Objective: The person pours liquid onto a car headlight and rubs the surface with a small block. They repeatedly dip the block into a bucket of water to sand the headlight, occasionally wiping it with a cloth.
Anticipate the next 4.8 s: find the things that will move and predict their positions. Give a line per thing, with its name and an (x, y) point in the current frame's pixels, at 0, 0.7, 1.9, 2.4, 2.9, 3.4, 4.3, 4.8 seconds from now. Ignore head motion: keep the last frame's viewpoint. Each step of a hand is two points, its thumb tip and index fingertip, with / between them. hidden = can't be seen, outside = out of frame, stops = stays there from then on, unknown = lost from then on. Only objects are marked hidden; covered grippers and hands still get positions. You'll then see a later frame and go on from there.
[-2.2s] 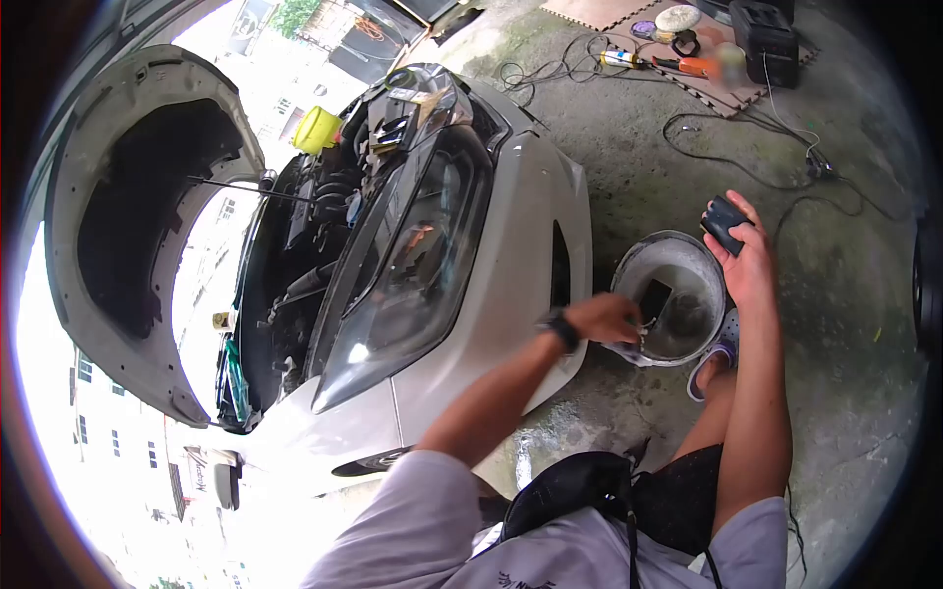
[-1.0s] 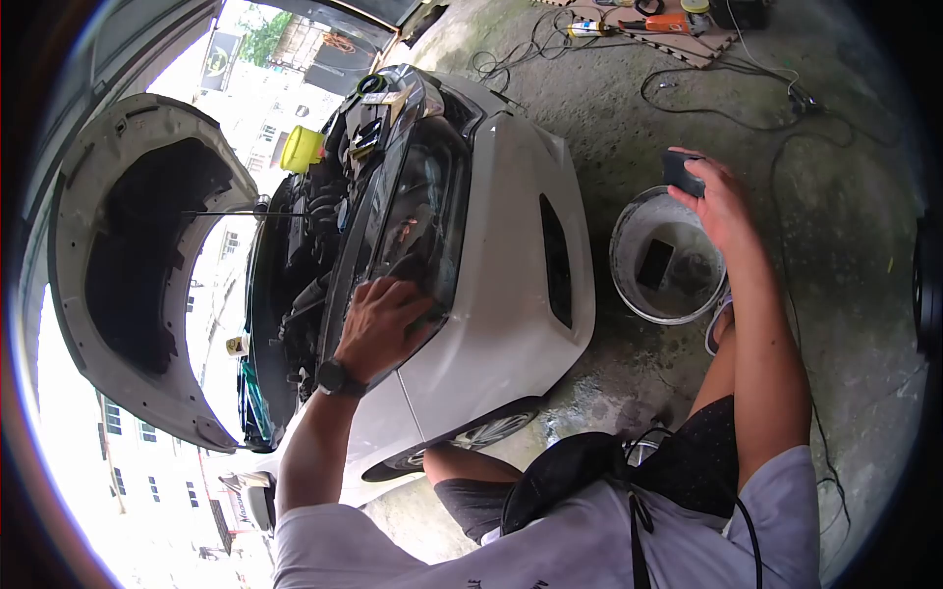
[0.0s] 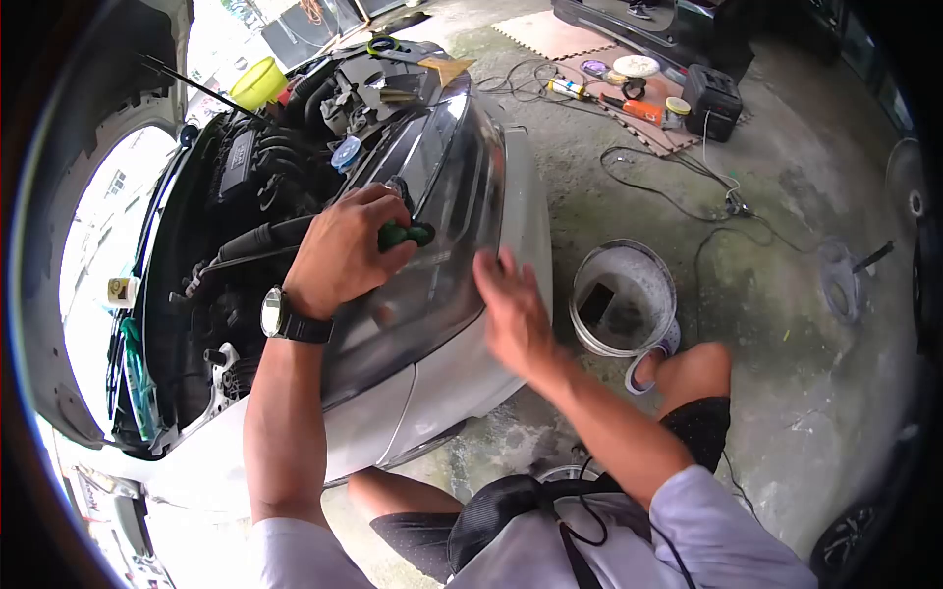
small green cloth: (401, 234) (412, 230) (408, 225) (415, 212) (415, 204) (411, 203) (402, 207) (404, 210)
left hand: (405, 243)/(400, 222) (414, 240)/(413, 209) (409, 229)/(403, 209) (406, 220)/(419, 193) (402, 217)/(412, 196) (394, 209)/(408, 186) (396, 222)/(404, 199) (400, 226)/(407, 196)
right hand: (491, 301)/(481, 255) (487, 269)/(476, 223) (478, 270)/(468, 219) (473, 322)/(449, 274) (473, 302)/(442, 259) (475, 234)/(447, 192) (472, 225)/(450, 182) (474, 253)/(449, 205)

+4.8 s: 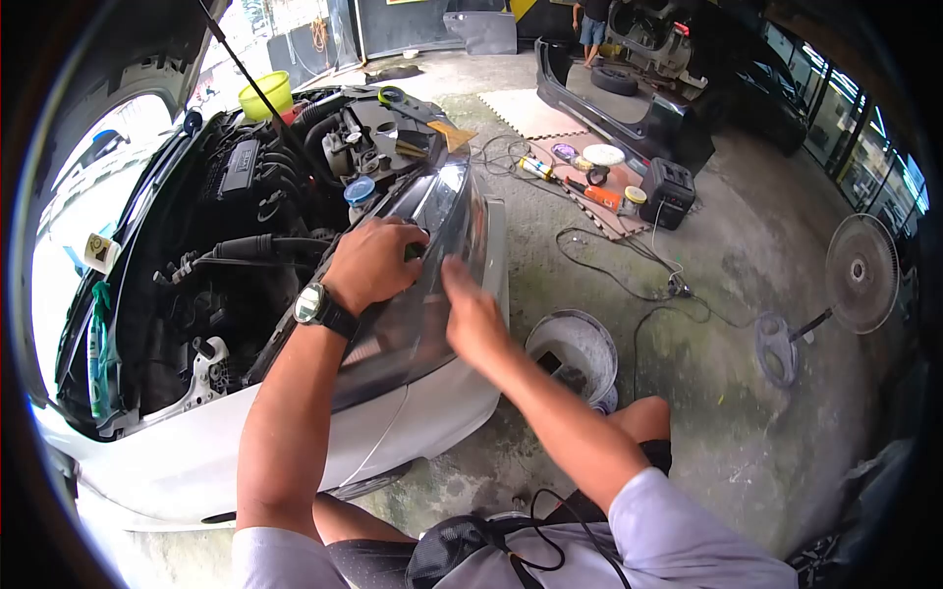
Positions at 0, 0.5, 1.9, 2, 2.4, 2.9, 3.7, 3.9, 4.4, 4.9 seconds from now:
dark sanding block: hidden (426, 301) hidden hidden hidden hidden hidden hidden (470, 278) (468, 286)
small green cloth: (415, 250) (420, 238) (415, 245) (414, 244) (415, 242) (415, 242) (414, 244) (413, 249) (433, 258) hidden
left hand: (411, 262)/(418, 239) (414, 255)/(421, 223) (411, 264)/(418, 225) (409, 262)/(416, 222) (407, 261)/(416, 220) (407, 256)/(415, 217) (411, 263)/(420, 223) (410, 273)/(422, 230) (457, 287)/(456, 246) (453, 278)/(452, 263)
right hand: (462, 299)/(449, 254) (445, 344)/(430, 297) (463, 278)/(447, 240) (463, 269)/(447, 231) (461, 270)/(446, 231) (453, 298)/(437, 256) (458, 313)/(449, 267) (464, 316)/(451, 271) (482, 286)/(476, 259) (480, 292)/(473, 265)

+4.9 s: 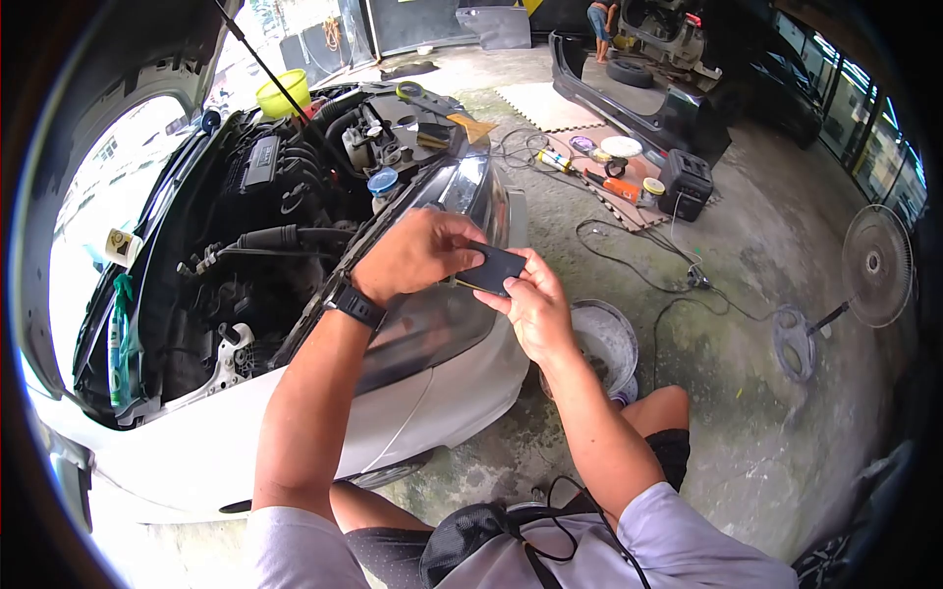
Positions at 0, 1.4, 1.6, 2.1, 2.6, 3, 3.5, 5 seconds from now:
left hand: (478, 261)/(476, 248) (446, 255)/(454, 224) (446, 253)/(456, 221) (445, 268)/(457, 224) (446, 255)/(452, 219) (445, 252)/(455, 215) (445, 245)/(448, 213) (429, 238)/(439, 210)
right hand: (504, 275)/(496, 250) (493, 319)/(481, 279) (482, 337)/(475, 292) (485, 329)/(474, 285) (494, 288)/(483, 247) (492, 274)/(480, 233) (489, 266)/(476, 225) (471, 302)/(460, 254)

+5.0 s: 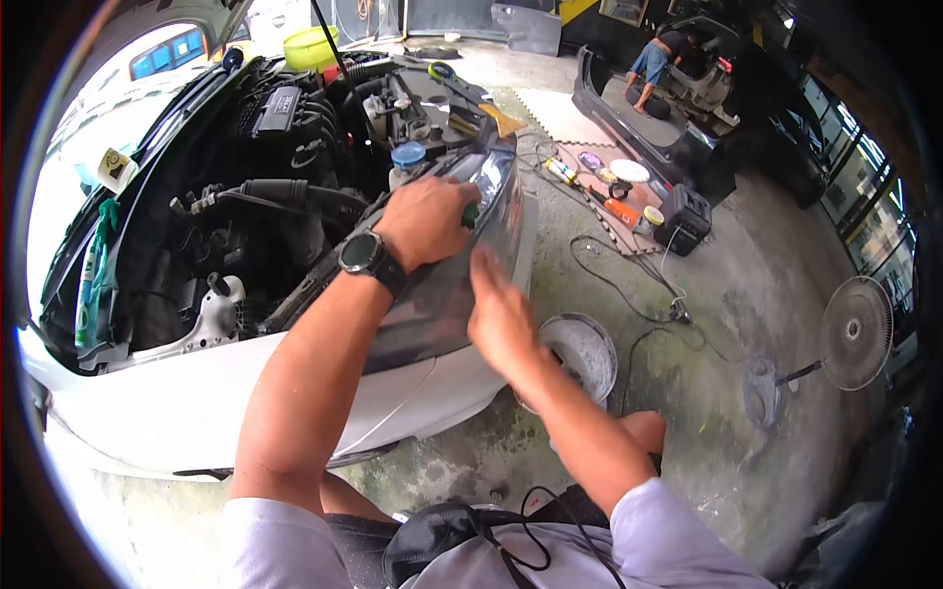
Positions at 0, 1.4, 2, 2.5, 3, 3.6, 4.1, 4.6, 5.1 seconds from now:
small green cloth: (470, 215) (475, 218) (474, 220) (477, 202) (468, 212) (473, 217) (466, 241) (462, 219) (462, 220)
left hand: (455, 222)/(470, 196) (469, 231)/(480, 202) (468, 234)/(481, 206) (479, 219)/(492, 185) (469, 219)/(481, 196) (470, 234)/(484, 209) (464, 247)/(469, 216) (464, 227)/(472, 215) (457, 227)/(469, 212)
right hand: (482, 296)/(481, 245) (492, 272)/(488, 227) (494, 288)/(488, 242) (500, 262)/(499, 221) (491, 290)/(489, 244) (498, 271)/(498, 226) (497, 276)/(497, 234) (488, 307)/(485, 260) (491, 295)/(486, 250)

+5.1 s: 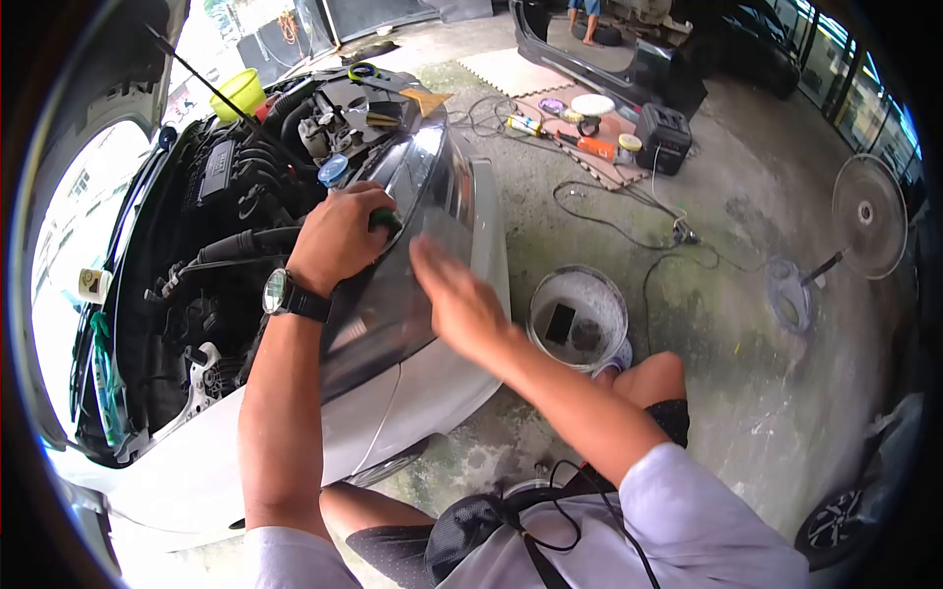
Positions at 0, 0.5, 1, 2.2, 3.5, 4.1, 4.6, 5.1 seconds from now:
right hand: (443, 283)/(421, 240) (452, 249)/(437, 206) (442, 291)/(428, 251) (422, 331)/(400, 290) (440, 288)/(418, 245) (437, 304)/(420, 255) (459, 283)/(445, 236) (456, 278)/(441, 231)

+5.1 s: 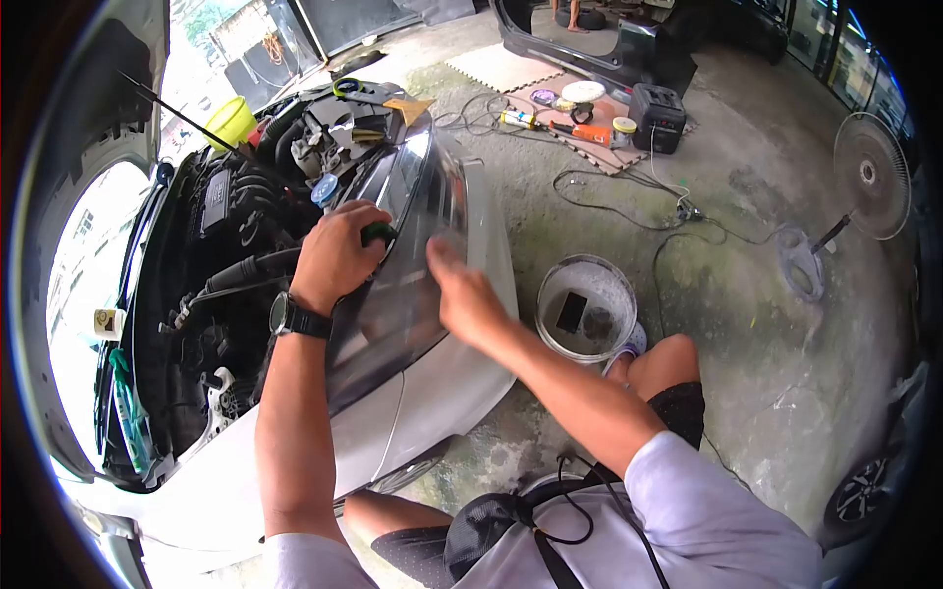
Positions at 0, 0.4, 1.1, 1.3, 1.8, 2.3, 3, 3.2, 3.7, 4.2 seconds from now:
right hand: (453, 283)/(432, 238) (445, 299)/(420, 255) (450, 260)/(434, 217) (435, 335)/(405, 290) (448, 293)/(430, 254) (452, 281)/(440, 235) (451, 284)/(441, 239) (448, 339)/(429, 293) (464, 293)/(450, 250) (460, 280)/(452, 237)

